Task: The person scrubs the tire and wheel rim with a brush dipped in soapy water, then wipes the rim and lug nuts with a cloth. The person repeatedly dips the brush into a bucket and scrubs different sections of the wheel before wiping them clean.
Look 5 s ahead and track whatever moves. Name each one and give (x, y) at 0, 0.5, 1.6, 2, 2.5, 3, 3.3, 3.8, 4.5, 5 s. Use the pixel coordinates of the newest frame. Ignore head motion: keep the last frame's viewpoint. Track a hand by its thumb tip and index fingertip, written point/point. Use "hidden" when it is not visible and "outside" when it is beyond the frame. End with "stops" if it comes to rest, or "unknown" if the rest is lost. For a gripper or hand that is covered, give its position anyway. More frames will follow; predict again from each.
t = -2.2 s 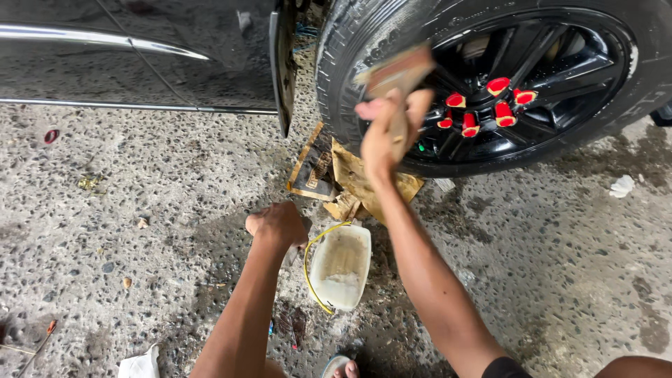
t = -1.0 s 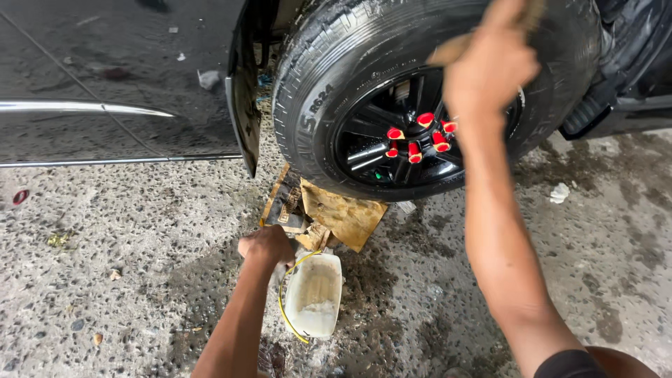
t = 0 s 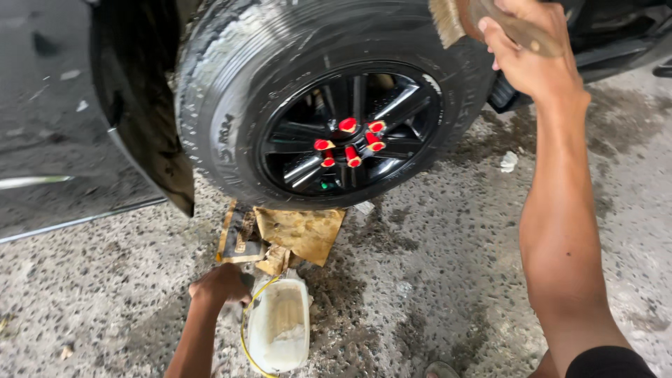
wooden-handled paintbrush: (485, 21) (492, 35) (439, 166) (463, 160) (283, 222) (275, 321) (278, 329) (336, 238) (248, 221) (446, 174)
gray cloth: (242, 289) (250, 298) (242, 305) (226, 315) (220, 314) (215, 324) (219, 323) (219, 319) (216, 357) (230, 354)
left hand: (245, 307)/(237, 289) (261, 299)/(250, 284) (255, 310)/(244, 295) (242, 312)/(235, 300) (231, 318)/(224, 303) (220, 324)/(213, 314) (222, 321)/(215, 310) (234, 311)/(223, 298) (233, 357)/(228, 344) (248, 353)/(248, 323)
right hand: (487, 20)/(501, 39) (478, 42)/(487, 37) (444, 170)/(431, 169) (473, 167)/(461, 168) (302, 223)/(304, 227) (270, 328)/(288, 328) (278, 333)/(281, 329) (349, 239)/(344, 245) (266, 231)/(262, 237) (458, 179)/(444, 187)

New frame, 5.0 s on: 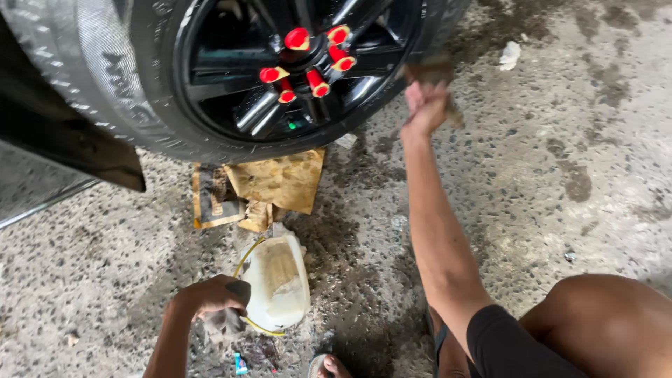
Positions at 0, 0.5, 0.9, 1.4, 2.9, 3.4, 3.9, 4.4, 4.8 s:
wooden-handled paintbrush: (433, 82) (372, 138) (438, 86) (343, 152) (307, 158) (453, 56) outside (100, 166) outside
white plastic bucket with yellow handle: (275, 283) (275, 284) (267, 284) (243, 296) (235, 292) (232, 296) (229, 302) (224, 312) (224, 310)
gray cloth: (226, 315) (229, 310) (217, 313) (198, 332) (201, 322) (206, 293) (208, 294) stops
left hand: (244, 312)/(239, 282) (253, 300)/(262, 291) (239, 306)/(252, 291) (219, 321)/(231, 305) (224, 314)/(217, 301) (225, 287)/(215, 273) (224, 291)/(212, 278) (227, 287)/(210, 270) (224, 286)/(209, 273)
right hand: (448, 86)/(431, 100) (375, 142)/(378, 147) (437, 90)/(432, 90) (343, 154)/(334, 161) (318, 170)/(324, 179) (473, 56)/(445, 70) outside (142, 167)/(130, 168) outside

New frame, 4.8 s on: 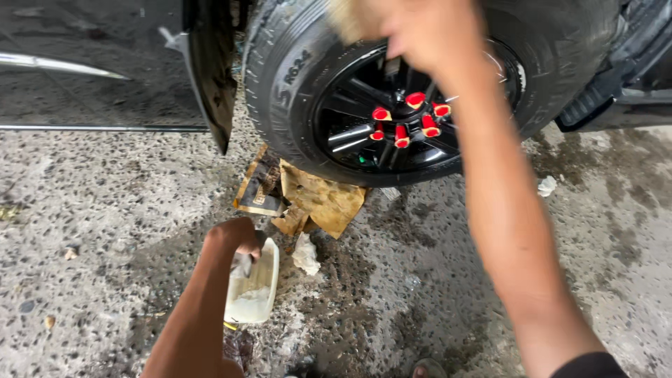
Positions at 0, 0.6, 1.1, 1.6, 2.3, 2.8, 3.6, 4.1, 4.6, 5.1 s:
wooden-handled paintbrush: (362, 16) (589, 110) (408, 207) (250, 262) (259, 252) stops
white plastic bucket with yellow handle: (250, 281) (251, 264) stops
gray cloth: (244, 262) (258, 239) (260, 194) (249, 182) (314, 187) (358, 190) (375, 191) (412, 175) (409, 153) (435, 90)
left hand: (258, 261)/(247, 245) (270, 236)/(272, 220) (259, 200)/(255, 179) (249, 189)/(248, 160) (328, 187)/(305, 163) (361, 190)/(349, 141) (357, 162)/(352, 151) (361, 125)/(369, 136) (374, 136)/(378, 104) (383, 108)/(386, 109)
right hand: (394, 43)/(387, 44) (594, 121)/(589, 122) (418, 201)/(414, 198) (250, 259)/(255, 261) (337, 187)/(319, 156) (368, 161)/(360, 155) (380, 154)/(376, 160) (436, 107)/(441, 124) (449, 137)/(474, 148) (430, 99)/(434, 84)

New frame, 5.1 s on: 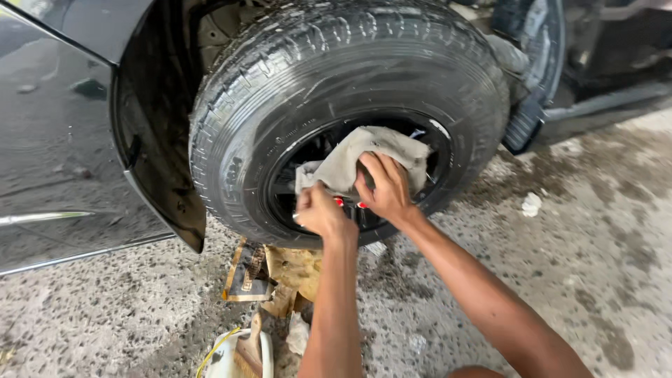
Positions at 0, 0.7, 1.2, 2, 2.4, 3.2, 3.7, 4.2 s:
gray cloth: (362, 161) (357, 153) (356, 166) (379, 155) (401, 150) (416, 152) (389, 174) (399, 172)
left hand: (323, 185)/(325, 186) (358, 162)/(345, 143) (351, 170)/(352, 165) (372, 166)/(371, 162) (419, 151)/(416, 162) (418, 155)/(412, 155) (395, 179)/(391, 177) (388, 182)/(389, 180)
right hand: (358, 170)/(357, 157) (349, 177)/(358, 177) (348, 183)/(356, 204) (429, 139)/(423, 136) (454, 148)/(464, 150) (390, 174)/(404, 152) (365, 194)/(393, 179) (378, 174)/(413, 164)

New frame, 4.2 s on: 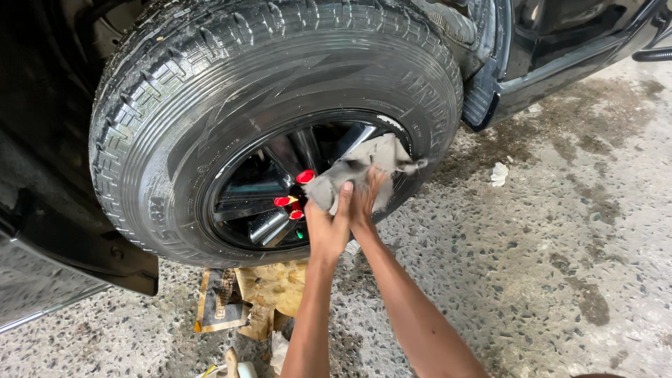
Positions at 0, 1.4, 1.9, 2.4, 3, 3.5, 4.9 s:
gray cloth: (359, 171) (407, 180) (393, 190) (385, 217) (405, 235) (385, 225) (327, 220)
left hand: (346, 189)/(348, 185) (419, 200)/(408, 195) (387, 217)/(376, 213) (368, 248)/(367, 242) (369, 245)/(381, 229) (390, 228)/(363, 206) (328, 244)/(320, 231)
right hand: (339, 174)/(374, 157) (434, 178)/(441, 169) (428, 194)/(433, 183) (438, 220)/(438, 203) (443, 229)/(451, 204) (404, 219)/(412, 210) (339, 226)/(338, 205)

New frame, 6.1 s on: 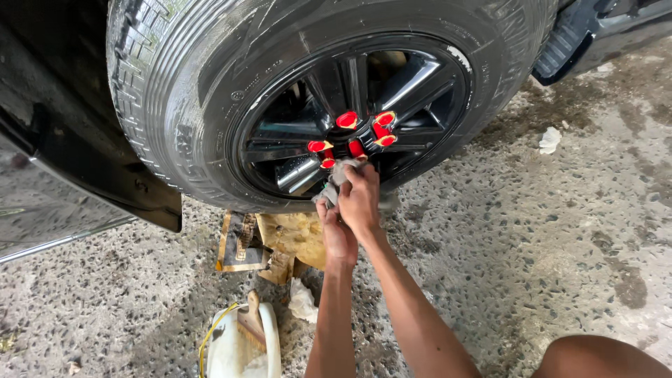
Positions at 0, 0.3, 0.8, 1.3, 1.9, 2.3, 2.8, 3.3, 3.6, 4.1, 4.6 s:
gray cloth: (341, 181) (356, 197) (346, 193) (346, 180) (348, 195) (340, 203) (291, 197) (301, 174) (275, 171) (290, 173) (300, 170)
left hand: (337, 206)/(328, 198) (341, 200)/(330, 190) (334, 203)/(333, 196) (354, 176)/(339, 170) (334, 210)/(329, 195) (322, 207)/(314, 189) (300, 206)/(303, 204) (289, 182)/(292, 182) (289, 186)/(294, 180) (308, 173)/(312, 173) (299, 185)/(303, 170)
right hand: (347, 183)/(344, 168) (372, 185)/(377, 180) (355, 185)/(357, 182) (372, 173)/(373, 161) (358, 193)/(362, 192) (345, 197)/(354, 192) (309, 187)/(307, 175) (313, 178)/(325, 177) (304, 172)/(306, 175) (303, 168)/(318, 155) (320, 166)/(340, 146)

